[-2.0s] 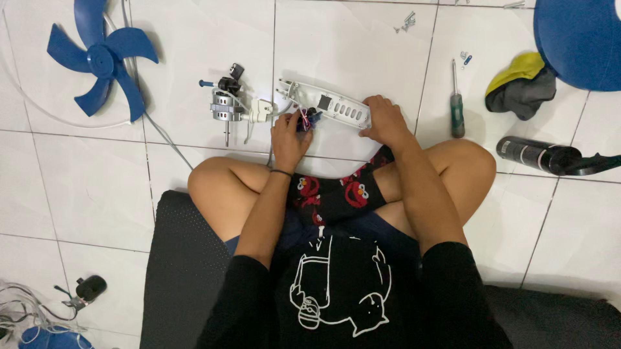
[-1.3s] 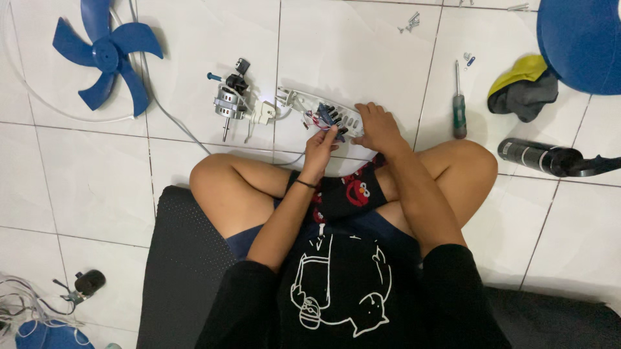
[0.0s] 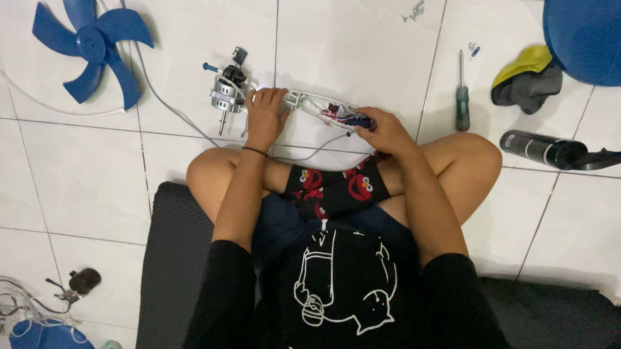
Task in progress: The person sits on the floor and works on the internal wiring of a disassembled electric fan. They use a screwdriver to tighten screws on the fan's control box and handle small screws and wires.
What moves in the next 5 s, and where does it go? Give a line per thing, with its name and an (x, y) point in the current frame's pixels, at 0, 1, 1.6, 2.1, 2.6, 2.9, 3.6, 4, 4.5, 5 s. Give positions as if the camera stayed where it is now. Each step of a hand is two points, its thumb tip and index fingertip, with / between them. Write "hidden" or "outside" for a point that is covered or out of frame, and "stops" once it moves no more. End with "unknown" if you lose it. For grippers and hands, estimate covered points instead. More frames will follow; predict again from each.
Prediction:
white plastic control box housing: (320, 108) (330, 115) (332, 117) (338, 117) (342, 115) (344, 113) (335, 117) stops
grey power cord: (315, 153) (315, 153) (315, 153) (347, 159) (346, 152) (344, 149) (341, 158) stops
left hand: (288, 113)/(285, 91) (329, 131)/(328, 128) (343, 135)/(344, 109) (341, 126)/(344, 114) (347, 126)/(351, 115) (345, 127)/(347, 103) (320, 139)/(323, 111) (334, 136)/(332, 120) (328, 138)/(330, 112) (334, 131)/(330, 109)
right hand: (358, 131)/(357, 111) (358, 133)/(364, 110) (361, 131)/(359, 110) (366, 120)/(365, 110) (384, 122)/(383, 108) (382, 127)/(393, 107) (365, 140)/(373, 129) (360, 143)/(357, 118) (360, 132)/(360, 116) (362, 125)/(363, 110)

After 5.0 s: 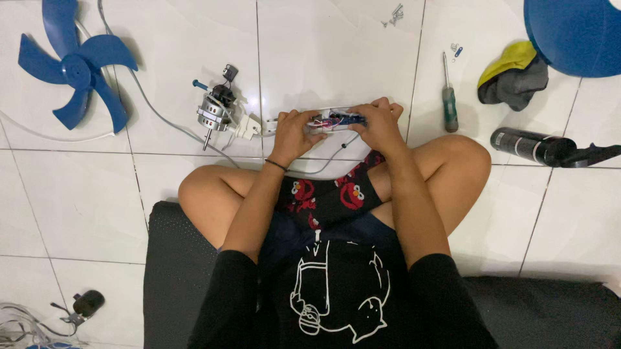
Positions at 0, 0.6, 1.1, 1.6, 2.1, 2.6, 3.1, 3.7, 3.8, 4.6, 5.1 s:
left hand: (322, 136)/(316, 115) (319, 120)/(315, 116) (317, 132)/(318, 121) (328, 144)/(327, 126) (327, 134)/(326, 123) (326, 134)/(323, 121) (321, 131)/(317, 119) (320, 127)/(315, 116) (321, 128)/(316, 117) (311, 142)/(313, 121) (304, 136)/(303, 106)
right hand: (350, 129)/(349, 114) (351, 133)/(349, 116) (353, 137)/(349, 122) (354, 136)/(352, 119) (368, 134)/(371, 117) (365, 125)/(363, 102) (347, 126)/(355, 126) (355, 131)/(358, 122) (353, 136)/(359, 121) (358, 117)/(351, 111) (354, 119)/(349, 112)

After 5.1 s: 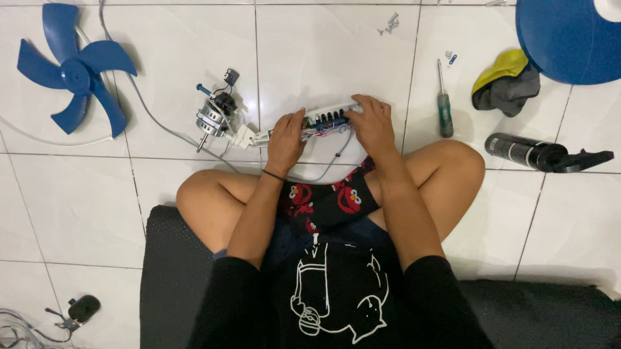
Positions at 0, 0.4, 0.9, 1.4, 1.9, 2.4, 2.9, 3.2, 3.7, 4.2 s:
blue push-button switch with wires: (330, 120) (325, 118) (321, 120) (319, 122) (316, 123) (319, 124) (322, 122) (324, 117) (324, 111) (323, 110)
grey power cord: (328, 167) (328, 167) (328, 167) (328, 167) (328, 167) (328, 167) (328, 167) (328, 167) (335, 149) (330, 150)
left hand: (302, 138)/(302, 109) (292, 130)/(299, 102) (292, 132)/(299, 102) (292, 131)/(299, 104) (291, 132)/(298, 105) (292, 146)/(294, 106) (287, 146)/(287, 112) (290, 145)/(289, 111) (294, 143)/(289, 111) (298, 140)/(292, 110)
right hand: (352, 121)/(347, 114) (350, 120)/(345, 112) (329, 127)/(327, 121) (333, 134)/(326, 123) (331, 127)/(326, 121) (333, 137)/(329, 118) (342, 125)/(351, 98) (348, 124)/(353, 96) (343, 121)/(353, 113) (341, 124)/(354, 108)

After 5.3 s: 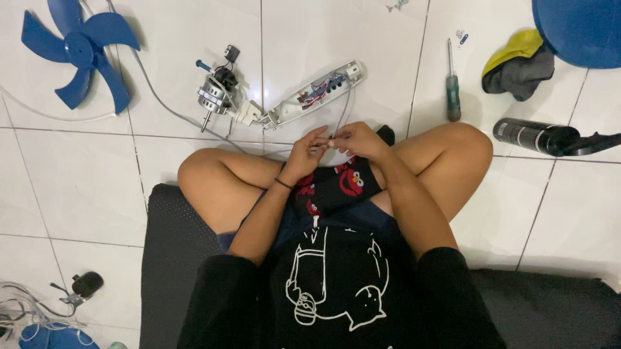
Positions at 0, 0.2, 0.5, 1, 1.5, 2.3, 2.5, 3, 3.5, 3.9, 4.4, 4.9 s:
blue push-button switch with wires: (329, 86) (329, 86) (329, 86) (329, 86) (339, 87) (342, 88) (342, 86) (338, 84) (335, 90) (331, 94) stops
grey power cord: (340, 122) (340, 121) (337, 135) (337, 128) (339, 129) (340, 128) (342, 127) (342, 127) (342, 133) (337, 131) (333, 132) (331, 130)
left hand: (327, 147)/(327, 129) (328, 146)/(320, 123) (324, 161)/(326, 151) (324, 156)/(324, 151) (343, 103)/(344, 94) (341, 97)/(341, 89) (341, 93)/(342, 89) (338, 87)/(337, 81) (331, 102)/(336, 89) (329, 102)/(331, 89) (330, 100)/(330, 89) (332, 105)/(329, 86)
right hand: (331, 144)/(334, 142) (331, 143)/(334, 142) (346, 109)/(348, 107) (348, 105)/(352, 98) (352, 108)/(358, 104) (353, 105)/(358, 100) (353, 104)/(358, 97) (349, 101)/(354, 98) (352, 106)/(347, 106) (347, 104)/(350, 102) stops

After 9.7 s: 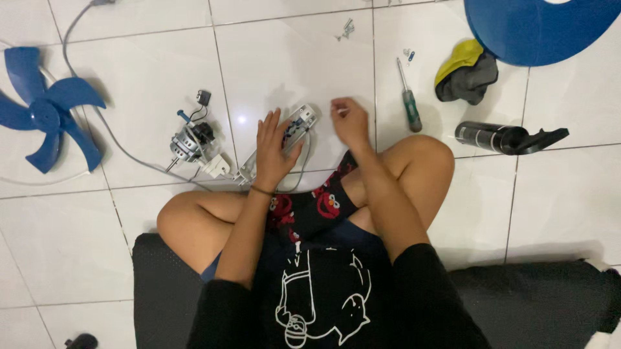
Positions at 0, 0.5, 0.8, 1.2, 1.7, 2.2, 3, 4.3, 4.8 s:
small blue plastic cable clamp: (410, 55) (410, 55) (405, 54) (407, 60) (406, 65) (395, 65) (298, 164) (281, 160) (283, 162)
left hand: (299, 142)/(289, 122) (293, 159)/(289, 146) (295, 157)/(293, 147) (299, 160)/(297, 150) (299, 161)/(297, 150) (299, 165)/(296, 153) (291, 172)/(294, 170) (279, 163)/(280, 161) (282, 165)/(282, 162)
right hand: (333, 107)/(334, 102) (414, 66)/(420, 45) (400, 63)/(407, 46) (406, 58)/(408, 56) (408, 68)/(412, 66) (393, 73)/(396, 62) (304, 166)/(298, 156) (392, 73)/(395, 64) (394, 67)/(395, 57)

